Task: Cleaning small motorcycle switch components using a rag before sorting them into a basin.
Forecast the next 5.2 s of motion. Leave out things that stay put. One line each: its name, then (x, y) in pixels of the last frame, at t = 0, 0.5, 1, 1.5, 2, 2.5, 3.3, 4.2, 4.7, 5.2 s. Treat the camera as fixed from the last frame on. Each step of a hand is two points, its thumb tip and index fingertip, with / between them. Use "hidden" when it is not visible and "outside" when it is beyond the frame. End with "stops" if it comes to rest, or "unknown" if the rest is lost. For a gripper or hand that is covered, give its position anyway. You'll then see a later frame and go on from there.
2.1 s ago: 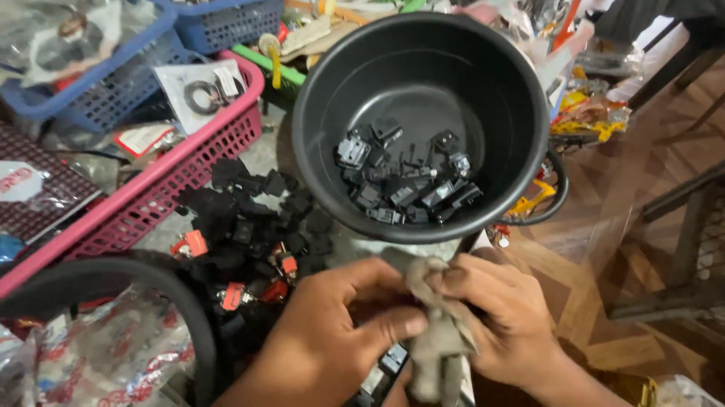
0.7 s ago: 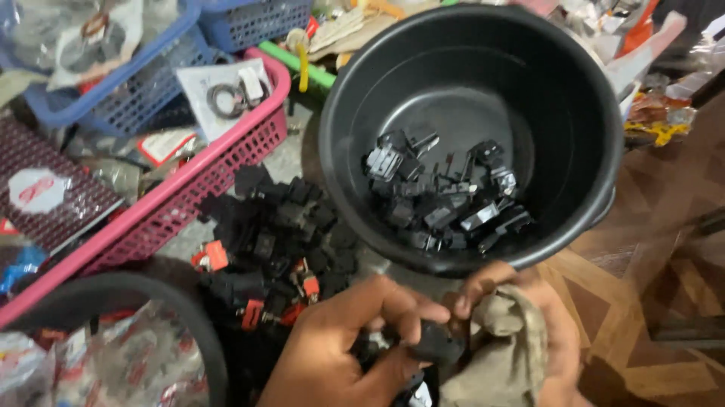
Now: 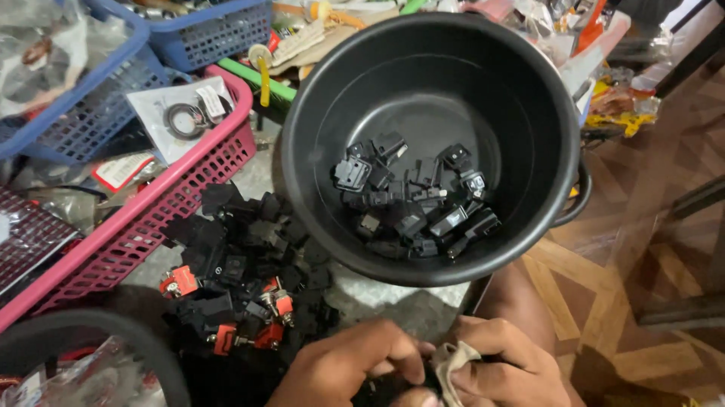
beige cloth rag: (451, 369) (457, 379) (467, 375) (491, 381) (504, 382) (458, 370) (482, 405) (458, 377) (469, 387) (468, 390)
small black switch: (431, 382) (425, 377) (419, 352) (438, 375) (446, 378) hidden hidden (430, 363) (433, 370) (436, 378)
left hand: (423, 398)/(408, 383) (437, 403)/(406, 393) (415, 380)/(410, 348) (425, 406)/(421, 371) (428, 406)/(428, 379) (465, 396)/(454, 404) outside/(468, 399) (418, 390)/(437, 346) (422, 400)/(444, 343) (436, 404)/(446, 359)
right hand: (446, 392)/(448, 384) (452, 380)/(468, 366) (477, 384)/(492, 388) (504, 390)/(520, 399) (523, 394)/(540, 381) (464, 401)/(443, 359) (462, 396)/(468, 400) (476, 360)/(472, 341) (448, 390)/(460, 362) (448, 392)/(463, 386)

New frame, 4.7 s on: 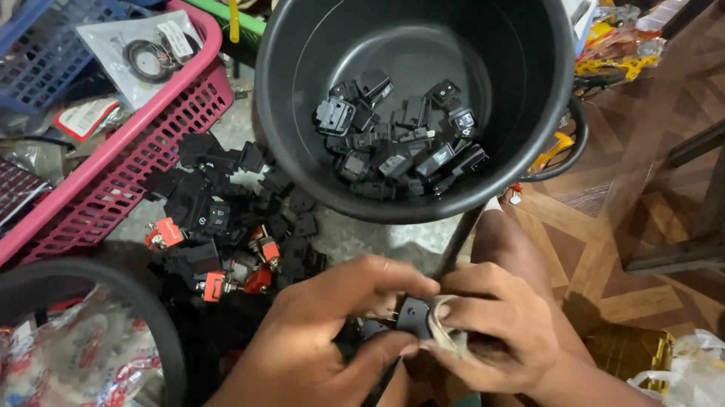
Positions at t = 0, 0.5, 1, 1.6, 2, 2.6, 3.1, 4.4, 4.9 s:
beige cloth rag: (450, 333) (448, 337) (452, 319) (445, 321) (437, 319) (442, 319) (434, 313) (418, 317) (414, 295)
small black switch: (413, 318) (417, 325) (411, 309) (409, 312) (411, 306) (420, 328) (426, 342) (414, 307) (417, 307)
left hand: (400, 347)/(425, 291) (415, 351)/(426, 306) (400, 339)/(423, 291) (382, 331)/(404, 300) (395, 335)/(411, 290) (419, 357)/(442, 300) (418, 354)/(430, 307) unknown
right hand: (429, 337)/(442, 310) (428, 339)/(444, 333) (469, 306)/(462, 296) (457, 328)/(445, 308) (434, 333)/(430, 292) (433, 331)/(416, 305) (434, 369)/(416, 306) (417, 323)/(415, 295) (418, 322)/(415, 290)

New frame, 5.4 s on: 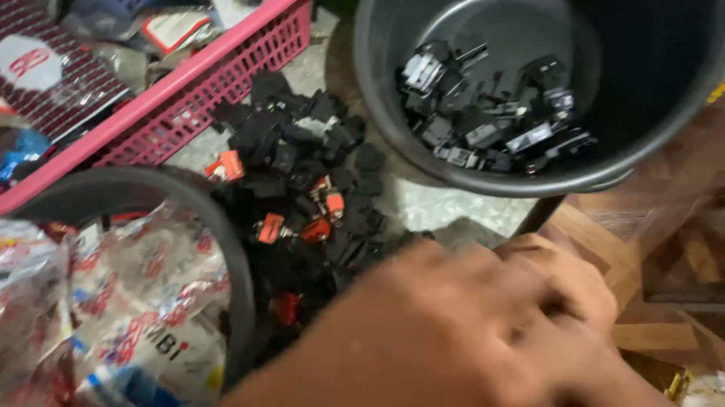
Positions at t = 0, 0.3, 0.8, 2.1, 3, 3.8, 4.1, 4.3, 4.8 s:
beige cloth rag: (492, 302) (497, 321) (507, 326) (552, 326) (514, 289) (488, 303) (494, 308) (489, 313) (490, 320)
small black switch: (494, 287) (497, 286) (504, 283) (524, 15) hidden hidden hidden hidden hidden
small black switch: hidden hidden hidden hidden (468, 270) (466, 280) (467, 284) (465, 288) (471, 277)
left hand: outside/(502, 403) (489, 315)/(542, 274) (488, 301)/(512, 269) (408, 291)/(435, 277) (448, 285)/(476, 263) (455, 301)/(491, 251) (452, 312)/(496, 254) (460, 313)/(503, 256) (468, 330)/(511, 266)
right hand: (491, 300)/(491, 270) (515, 305)/(498, 296) (523, 303)/(527, 304) (570, 300)/(553, 270) (547, 279)/(544, 259) (496, 294)/(487, 280) (496, 318)/(489, 290) (488, 314)/(481, 292) (507, 319)/(477, 295)

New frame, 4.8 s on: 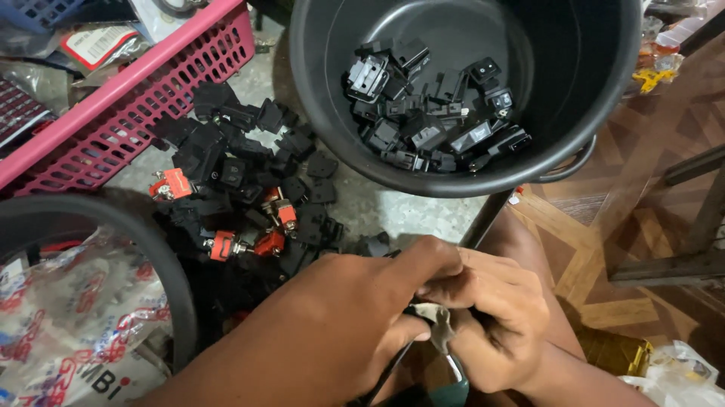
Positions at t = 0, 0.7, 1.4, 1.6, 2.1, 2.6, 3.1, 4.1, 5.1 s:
beige cloth rag: (437, 326) (462, 312) (468, 356) (452, 356) (511, 362) (504, 345) (487, 323) (493, 314) (463, 314)
small black switch: (414, 287) (422, 271) (440, 282) (439, 282) (512, 355) (450, 30) stops
left hand: (414, 340)/(448, 272) (395, 274)/(418, 254) (415, 290)/(432, 270) (413, 289)/(427, 271) (389, 245)/(402, 219) (380, 279)/(392, 258) (338, 292)/(386, 250) (423, 294)/(444, 275) (417, 290)/(427, 307)
right hand: (454, 323)/(423, 302) (461, 298)/(465, 281) (474, 314)/(444, 292) (474, 313)/(442, 292) (525, 335)/(508, 345) (506, 289)/(499, 245) (527, 303)/(482, 278) (491, 267)/(533, 269) (468, 299)/(508, 291)

